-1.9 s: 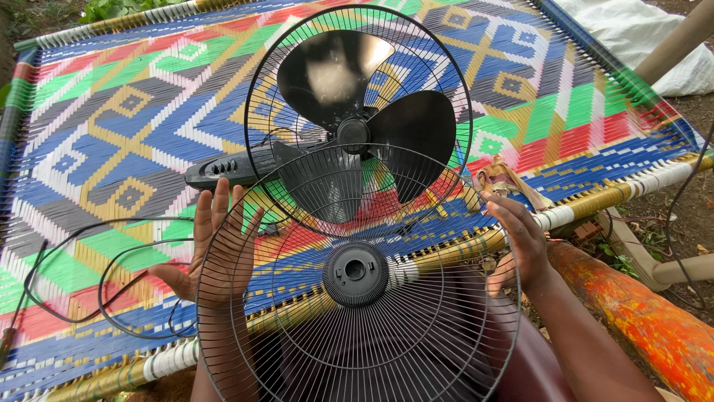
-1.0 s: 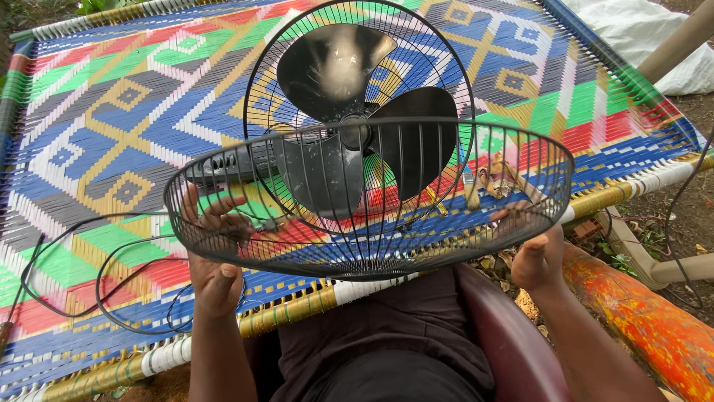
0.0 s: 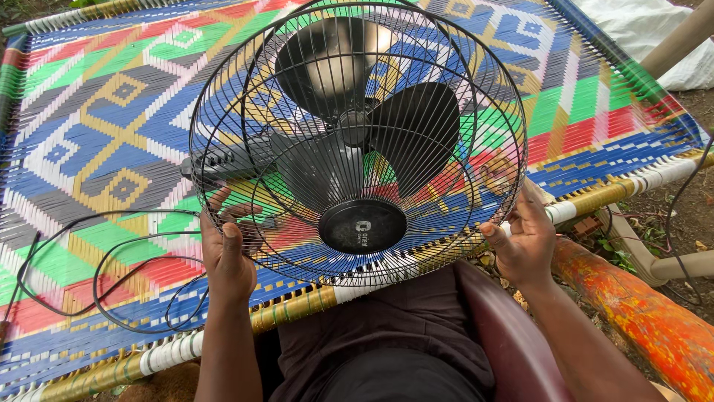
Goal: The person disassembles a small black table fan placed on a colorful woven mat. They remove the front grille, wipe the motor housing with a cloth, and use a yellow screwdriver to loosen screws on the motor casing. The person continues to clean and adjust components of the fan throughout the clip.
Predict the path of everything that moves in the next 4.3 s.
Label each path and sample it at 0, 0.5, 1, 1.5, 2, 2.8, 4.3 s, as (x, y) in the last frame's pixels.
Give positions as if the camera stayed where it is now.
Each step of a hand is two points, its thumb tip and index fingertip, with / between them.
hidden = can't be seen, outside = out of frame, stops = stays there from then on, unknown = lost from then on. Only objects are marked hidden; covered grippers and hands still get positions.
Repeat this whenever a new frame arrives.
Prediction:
black wire front fan grille: (360, 162) (349, 108) (350, 105) (348, 110) (350, 111) (354, 108) (359, 110)
left hand: (226, 229)/(228, 194) (225, 149)/(206, 134) (251, 139)/(227, 135) (262, 143)/(232, 134) (272, 145)/(234, 135) (279, 144)/(236, 135) (284, 150)/(244, 137)
right hand: (486, 229)/(503, 179) (475, 121)/(503, 80) (459, 105)/(485, 73) (451, 103)/(477, 76) (451, 103)/(476, 79) (446, 113)/(475, 88) (449, 116)/(478, 95)

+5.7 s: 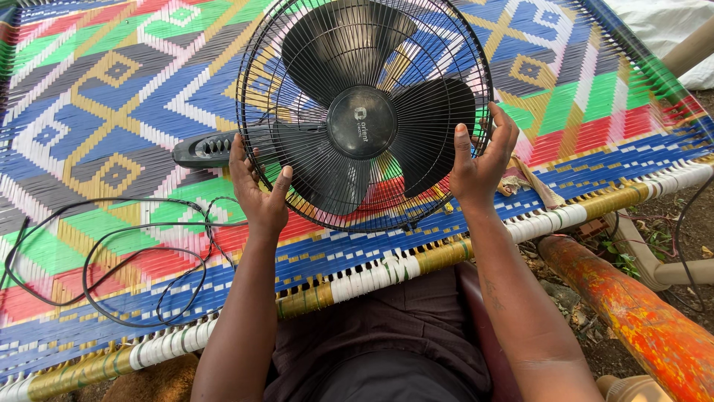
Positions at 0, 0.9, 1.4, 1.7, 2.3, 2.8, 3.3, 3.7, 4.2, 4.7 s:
left hand: (290, 167)/(237, 137) (272, 159)/(233, 134) (283, 164)/(240, 139) (280, 164)/(241, 141) (287, 160)/(242, 141) (288, 160)/(248, 144) (231, 135)/(243, 147) (235, 72)/(257, 84) (232, 53)/(266, 75) (243, 52)/(272, 77)
right hand: (461, 127)/(490, 105) (458, 127)/(487, 106) (462, 129)/(493, 105) (452, 131)/(493, 104) (448, 132)/(493, 102) (448, 128)/(494, 101) (448, 130)/(495, 102) (446, 130)/(492, 101) stops

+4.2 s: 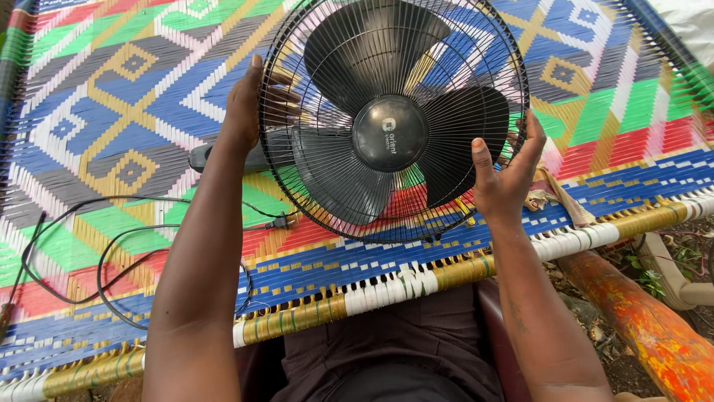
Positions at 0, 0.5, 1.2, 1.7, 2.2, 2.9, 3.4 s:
black wire front fan grille: (390, 126) (395, 128) (384, 133) (389, 126) (392, 133) (385, 144) (386, 135)
black table fan: (389, 131) (393, 133) (382, 135) (387, 128) (391, 137) (385, 148) (385, 138)
left hand: (253, 59)/(287, 81) (264, 59)/(292, 83) (261, 65)/(267, 30) outside/(337, 12) (351, 16)/outside (339, 27)/outside outside
right hand: (477, 143)/(527, 114) (478, 145)/(531, 115) (478, 128)/(527, 108) (454, 53)/outside (458, 68)/(482, 6) (474, 11)/(478, 27) outside/(426, 0)

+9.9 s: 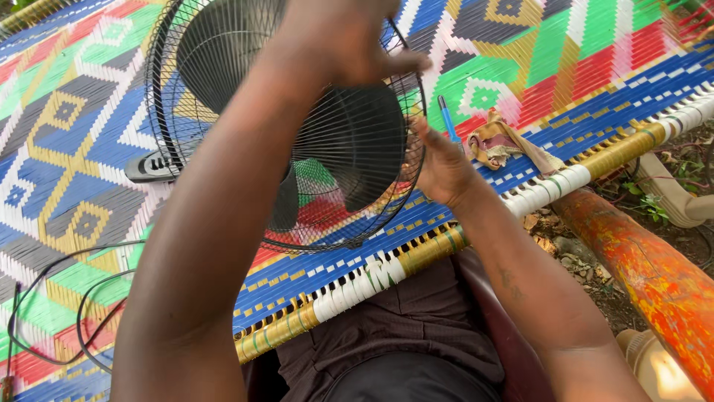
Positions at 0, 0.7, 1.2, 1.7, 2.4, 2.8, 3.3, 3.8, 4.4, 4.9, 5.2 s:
black wire front fan grille: (273, 117) (254, 141) (240, 146) (240, 136) (239, 134) (243, 138) (238, 138) (237, 138) (237, 139) (233, 144) (237, 139)
black table fan: (292, 119) (271, 133) (256, 137) stops
right hand: (425, 124)/(385, 120) (364, 194)/(356, 153) (369, 193)/(350, 168) (357, 197)/(346, 156) (374, 172)/(354, 139) (374, 108)/(343, 104) (365, 106)/(347, 101) (418, 131)/(419, 129) (349, 103)/(321, 107) (342, 107)/(317, 105) (365, 112)/(343, 106)

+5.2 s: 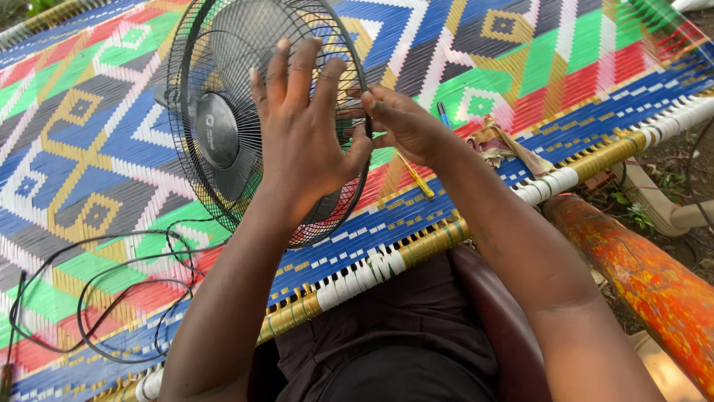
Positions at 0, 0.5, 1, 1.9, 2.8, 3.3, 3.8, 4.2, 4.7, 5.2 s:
yellow screwdriver: (416, 175) (415, 174) (411, 169) (429, 157) (382, 183) (375, 184) (450, 108) (399, 121) (390, 114) (386, 110)
left hand: (356, 131)/(336, 65) (359, 133)/(346, 69) (355, 134)/(340, 68) (359, 133)/(343, 67) (365, 135)/(347, 72) (365, 128)/(356, 68) (363, 134)/(355, 72) (364, 131)/(331, 52) (178, 78)/(151, 65) (191, 130)/(180, 126)
right hand: (374, 100)/(352, 98) (417, 171)/(432, 162) (414, 179)/(410, 161) (418, 160)/(419, 146) (369, 175)/(378, 167) (375, 190)/(372, 181) (446, 111)/(472, 91) (389, 75)/(376, 80) (354, 74)/(341, 90) (343, 70)/(347, 87)

